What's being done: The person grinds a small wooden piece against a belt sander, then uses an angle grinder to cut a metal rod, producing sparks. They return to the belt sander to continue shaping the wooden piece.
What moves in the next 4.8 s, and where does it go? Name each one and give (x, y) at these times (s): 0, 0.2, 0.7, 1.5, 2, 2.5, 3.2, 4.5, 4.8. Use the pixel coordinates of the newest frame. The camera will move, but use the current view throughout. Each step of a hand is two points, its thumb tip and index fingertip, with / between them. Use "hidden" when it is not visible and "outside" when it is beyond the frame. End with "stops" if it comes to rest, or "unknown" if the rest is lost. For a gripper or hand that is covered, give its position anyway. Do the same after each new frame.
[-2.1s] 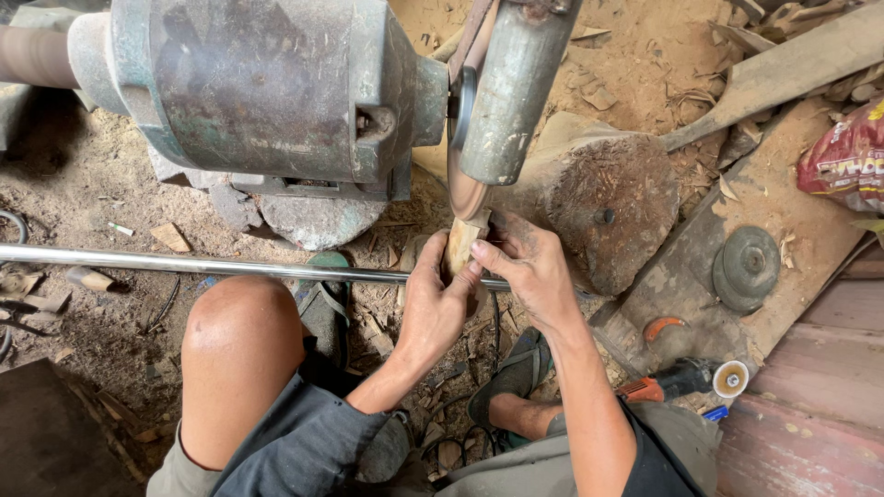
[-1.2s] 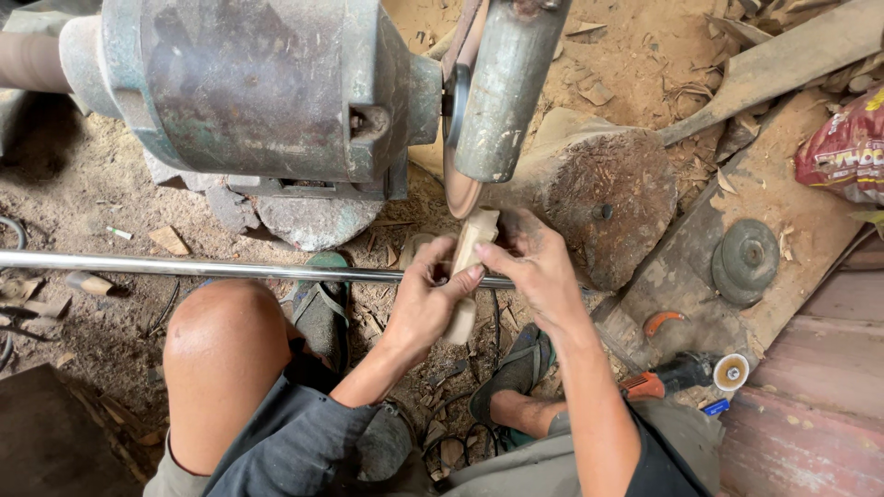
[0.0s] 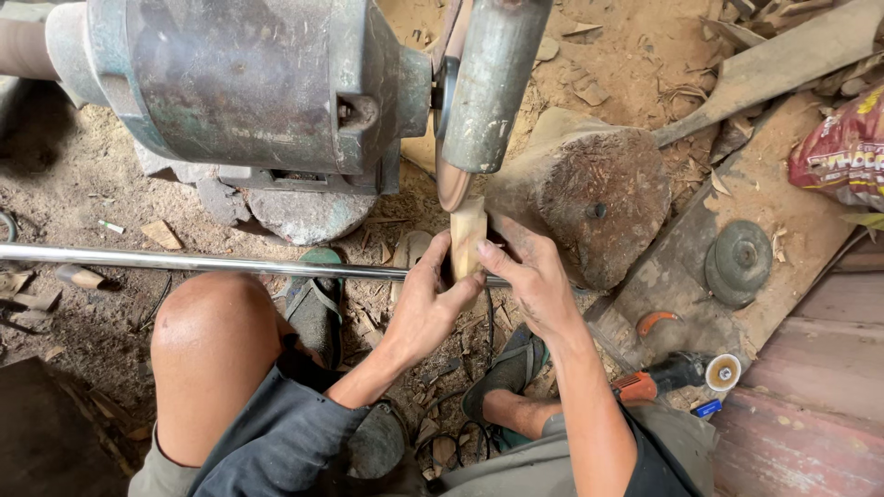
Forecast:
carved wooden handle: (467, 248) (461, 247) (456, 252) (470, 253) (489, 278) (481, 278) (493, 315) (509, 317) (477, 305)
short metal ferrule: (597, 211) (597, 211) (597, 211) (597, 211) (597, 211) (586, 196) (550, 297) (551, 298) (511, 280)
left hand: (477, 280)/(463, 235) (480, 272)/(459, 225) (471, 260)/(471, 236) (484, 281)/(486, 248) (510, 288)/(501, 256) (493, 279)/(486, 267) (501, 336)/(495, 299) (518, 342)/(507, 313) (499, 322)/(491, 301)
right hand: (480, 246)/(474, 210) (462, 246)/(462, 205) (467, 239)/(464, 203) (462, 250)/(481, 202) (610, 196)/(623, 174) (585, 212)/(587, 194) (553, 306)/(546, 279) (681, 284)/(650, 273) (850, 409)/(811, 420)

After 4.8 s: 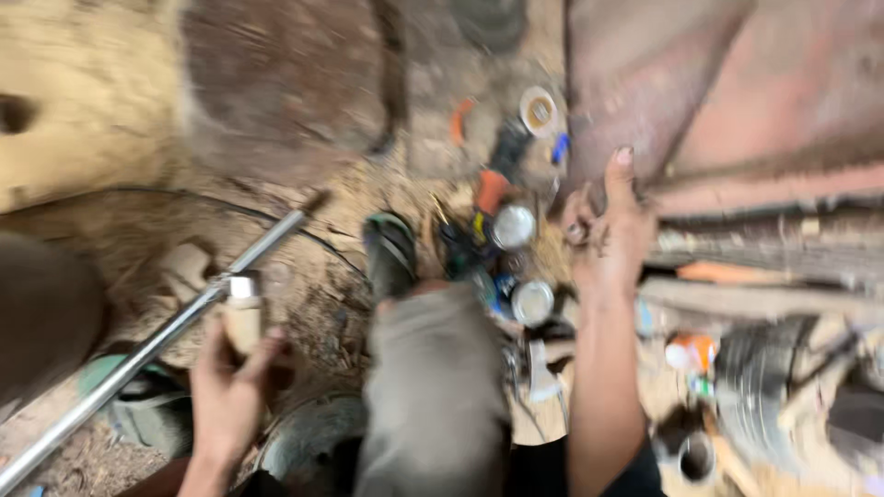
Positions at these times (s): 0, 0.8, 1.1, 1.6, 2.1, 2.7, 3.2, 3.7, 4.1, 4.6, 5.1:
carved wooden handle: (245, 331) (411, 272) (478, 248) (486, 255) (439, 162) (342, 155) (331, 163) (343, 166) (342, 156) (346, 165) (334, 168)
short metal ferrule: (243, 287) (423, 266) (492, 258) (499, 260) (435, 108) (344, 138) (333, 154) (346, 155) (342, 148) (349, 154) (293, 113)
hatchet with wooden handle: (544, 367) (544, 367) (574, 375) (537, 382) (520, 419) (528, 201) (360, 145) (368, 130) (357, 142) (348, 103) (422, 123)
right hand: (608, 163)/(595, 193) (526, 369)/(522, 371) (562, 389)/(566, 367) (527, 405)/(532, 381) (541, 411)/(513, 410) (467, 218)/(496, 205) (330, 174)/(371, 136) (357, 158)/(397, 149) (345, 178)/(369, 166) (357, 155)/(375, 149) (433, 176)/(440, 168)

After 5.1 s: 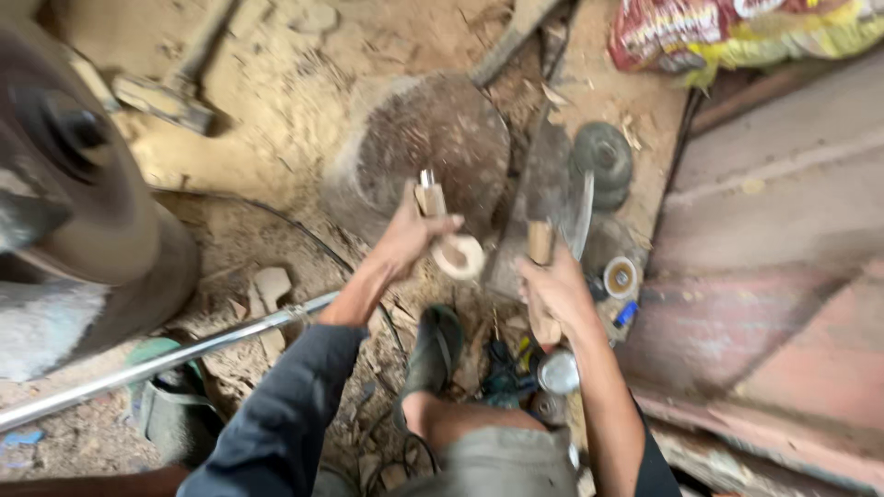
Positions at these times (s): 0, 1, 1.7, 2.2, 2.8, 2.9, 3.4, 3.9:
carved wooden handle: (443, 229) (413, 277) (414, 312) (416, 282) (414, 259) (423, 255) (457, 244) (451, 279)
short metal ferrule: (428, 178) (421, 223) (413, 249) (421, 242) (445, 225) (449, 223) (468, 210) (457, 237)
hatchet with wooden handle: (548, 228) (496, 239) stops
orange and black angle grinder: (599, 287) (581, 311) (550, 265) (529, 253) (528, 269) (525, 274) (528, 268) (528, 280)
left hand: (458, 220)/(430, 187) (416, 262)/(416, 241) (413, 290)/(413, 277) (430, 299)/(410, 266) (412, 243)/(393, 217) (414, 209)/(409, 190) (459, 263)/(431, 217) (473, 304)/(441, 252)
right hand: (524, 258)/(530, 251) (577, 290)/(573, 290) (536, 273)/(530, 249) (519, 251)/(507, 244) (520, 268)/(510, 265) (520, 268)/(508, 265) (521, 269)/(515, 262) (520, 272)/(516, 265)

